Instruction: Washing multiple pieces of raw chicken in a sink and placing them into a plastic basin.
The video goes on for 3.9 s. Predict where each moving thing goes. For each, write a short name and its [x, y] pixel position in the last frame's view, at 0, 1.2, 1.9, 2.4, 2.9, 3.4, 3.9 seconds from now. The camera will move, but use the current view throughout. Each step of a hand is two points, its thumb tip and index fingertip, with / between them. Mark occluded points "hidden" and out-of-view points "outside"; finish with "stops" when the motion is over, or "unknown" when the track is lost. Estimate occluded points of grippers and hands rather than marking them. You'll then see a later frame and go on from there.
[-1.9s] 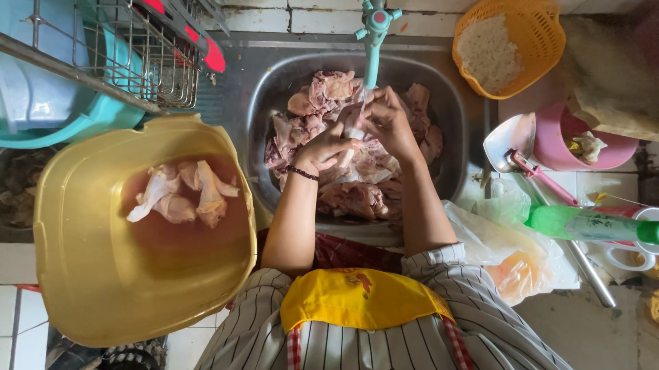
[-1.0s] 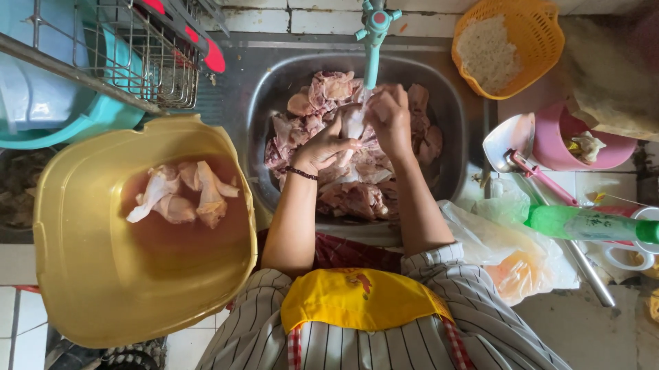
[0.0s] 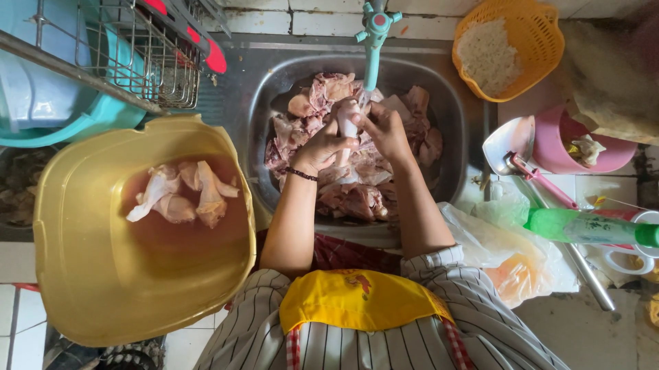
raw chicken drumstick: [347, 123] [356, 127] [355, 119] [349, 122] [370, 119] [374, 123] [371, 112]
left hand: [361, 143]/[352, 100] [354, 141]/[351, 132] [367, 131]/[362, 105] [361, 137]/[354, 127] [377, 144]/[360, 107] [377, 138]/[359, 118] [377, 124]/[367, 123]
right hand: [346, 115]/[354, 125] [353, 113]/[355, 105] [372, 98]/[363, 106] [346, 119]/[354, 105] [377, 94]/[369, 103] [388, 93]/[382, 102] [392, 90]/[396, 111]

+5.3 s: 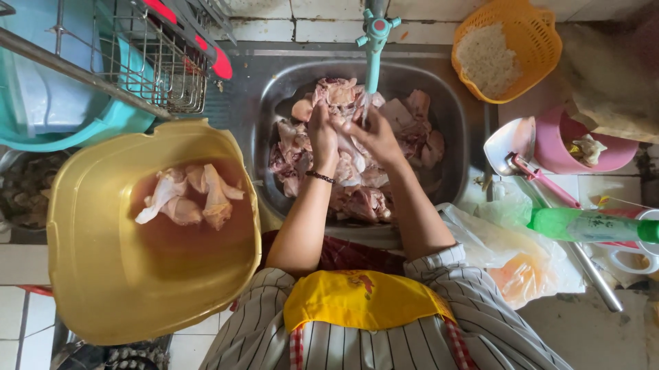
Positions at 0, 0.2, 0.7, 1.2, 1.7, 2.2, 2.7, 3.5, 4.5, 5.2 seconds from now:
left hand: [326, 104]/[331, 100] [336, 103]/[338, 103] [342, 109]/[346, 122] [338, 103]/[347, 106] [356, 112]/[365, 97] [351, 115]/[364, 116] [348, 118]/[357, 118] [343, 114]/[350, 110] [346, 116]/[351, 113] [337, 112]/[345, 108]
right hand: [343, 123]/[352, 119] [339, 131]/[348, 127] [352, 119]/[357, 131] [342, 135]/[348, 120] [368, 105]/[369, 114] [368, 104]/[365, 115] [361, 109]/[365, 109] [355, 122]/[362, 117] [354, 124]/[356, 116] [351, 121]/[355, 118]

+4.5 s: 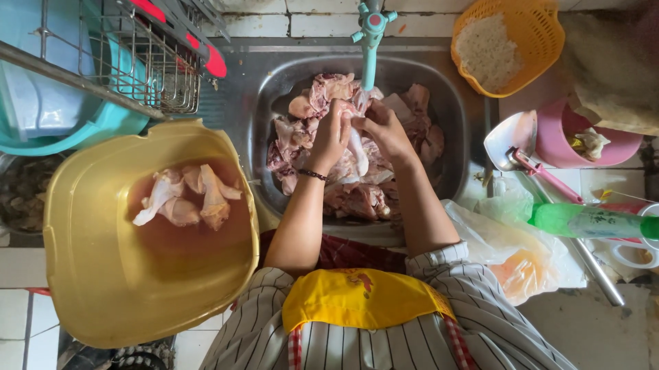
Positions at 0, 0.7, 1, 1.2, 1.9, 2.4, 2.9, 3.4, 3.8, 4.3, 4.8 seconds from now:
left hand: [347, 113]/[353, 111] [338, 109]/[346, 106] [339, 106]/[349, 105] [341, 107]/[350, 104] [339, 104]/[354, 102] [337, 108]/[348, 118] [341, 111]/[349, 121] [341, 113]/[346, 122] [341, 113]/[344, 119] [342, 107]/[353, 115] [345, 113]/[342, 102]
right hand: [355, 122]/[357, 114] [353, 119]/[357, 116] [368, 104]/[360, 115] [352, 111]/[356, 116] [373, 96]/[368, 116] [350, 116]/[356, 115] [347, 123]/[351, 118] [347, 123]/[354, 120] [350, 121]/[359, 119] [355, 103]/[355, 116] [360, 104]/[358, 122]

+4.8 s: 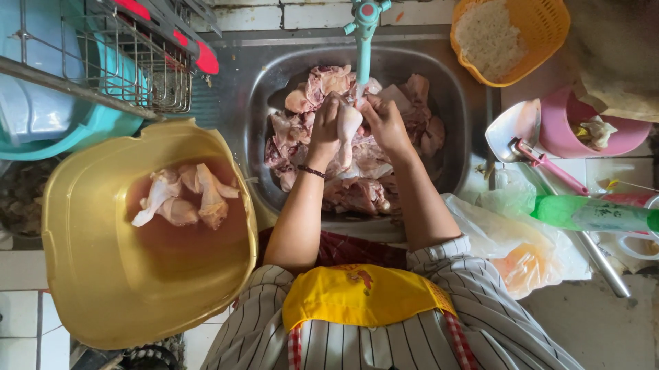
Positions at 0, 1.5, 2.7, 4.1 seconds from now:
raw chicken drumstick: [348, 124] [345, 137] [343, 122] [354, 126]
left hand: [344, 108]/[341, 97] [341, 109]/[351, 116] [329, 114]/[328, 100] [348, 148]/[346, 114]
right hand: [358, 99]/[357, 118] [343, 131]/[341, 127] [359, 99]/[354, 109] [365, 92]/[359, 109]

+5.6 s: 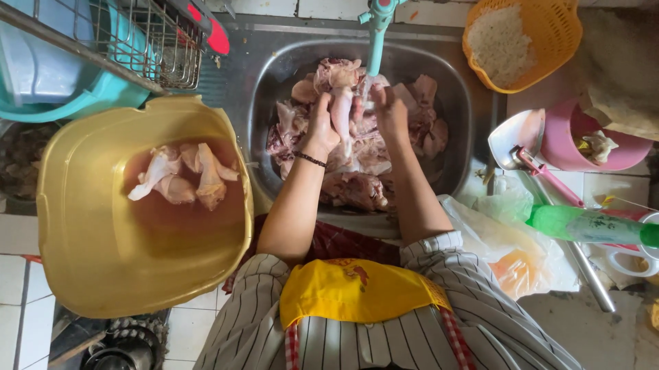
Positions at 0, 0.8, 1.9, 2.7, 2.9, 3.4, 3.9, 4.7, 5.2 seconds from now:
raw chicken drumstick: [342, 111] [355, 106] [159, 214] stops
raw chicken thigh piece: hidden hidden [377, 99] [360, 95] [358, 90] [367, 104] [368, 110] [365, 117] [392, 101]
left hand: [335, 91]/[354, 94] [359, 118]/[350, 97] [364, 109]/[357, 101] [362, 89]/[342, 77] [361, 90]/[338, 75] [359, 106]/[368, 107] [357, 93]/[365, 99] [358, 86]/[367, 99] [382, 114]/[375, 90]
right hand: [374, 92]/[372, 95] [390, 77]/[388, 86] [387, 75]/[374, 87] [375, 82]/[375, 97] [381, 84]/[377, 90] [358, 98]/[363, 87] [386, 79]/[373, 91] [381, 80]/[371, 91] [414, 72]/[401, 77]

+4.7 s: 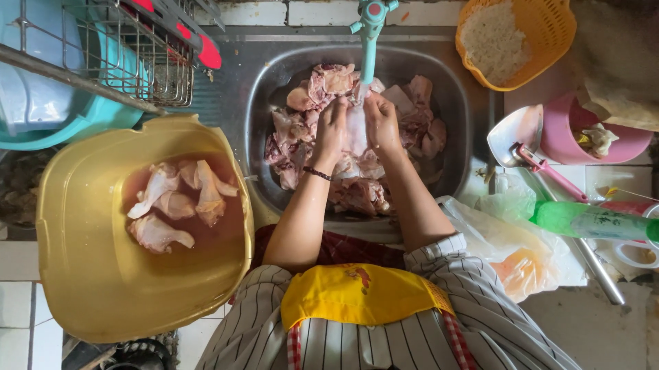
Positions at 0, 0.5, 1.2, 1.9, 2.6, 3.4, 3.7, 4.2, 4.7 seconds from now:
raw chicken thigh piece: [355, 128] [381, 111] [349, 108] [323, 104] [327, 104] [354, 121] stops
left hand: [346, 100]/[356, 112] [371, 125]/[363, 102] [337, 98]/[340, 92] [301, 95]/[306, 94] [311, 97]/[312, 92] [358, 111]/[354, 121] [339, 102]/[342, 113] [335, 99]/[336, 116] [334, 109]/[340, 112]
right hand: [369, 92]/[360, 103] [401, 82]/[389, 87] [378, 88]/[367, 95] [348, 99]/[356, 106] [349, 97]/[356, 98] [356, 99]/[359, 103] [355, 99]/[358, 94] [339, 106]/[343, 103] [357, 93]/[357, 96]

